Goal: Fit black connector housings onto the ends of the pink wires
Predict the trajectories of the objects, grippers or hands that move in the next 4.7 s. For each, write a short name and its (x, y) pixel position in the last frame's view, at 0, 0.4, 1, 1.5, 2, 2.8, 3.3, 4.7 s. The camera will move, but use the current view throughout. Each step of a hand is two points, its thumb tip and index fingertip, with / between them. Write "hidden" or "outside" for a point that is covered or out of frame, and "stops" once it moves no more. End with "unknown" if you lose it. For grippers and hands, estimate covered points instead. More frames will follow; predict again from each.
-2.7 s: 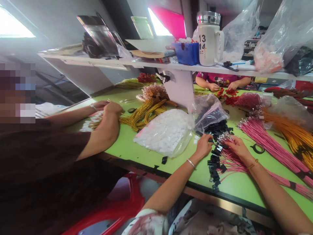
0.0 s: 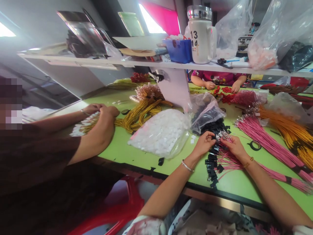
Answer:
black connector housing: (214, 137) (215, 140) (216, 142) (217, 142) (218, 145) hidden hidden hidden
left hand: (216, 141)/(215, 136) (216, 141)/(215, 138) (217, 143)/(217, 143) (217, 143)/(218, 142) (219, 145)/(218, 144) (207, 136)/(210, 136) (218, 140)/(218, 137) (216, 142)/(217, 139)
right hand: (220, 140)/(221, 142) (221, 142)/(222, 144) (221, 146)/(221, 148) (220, 143)/(221, 146) (222, 146)/(224, 148) (222, 140)/(222, 141) (221, 141)/(219, 141) (221, 142)/(221, 144)

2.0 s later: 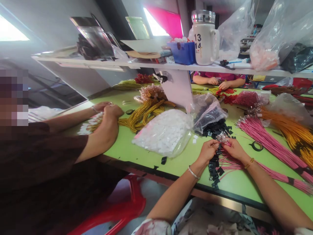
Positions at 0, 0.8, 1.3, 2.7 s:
left hand: (220, 145)/(220, 145) (209, 136)/(211, 137) (219, 140)/(219, 137) (218, 142)/(218, 139)
right hand: (223, 146)/(226, 148) (224, 140)/(224, 141) (223, 141)/(221, 141) (223, 142)/(222, 145)

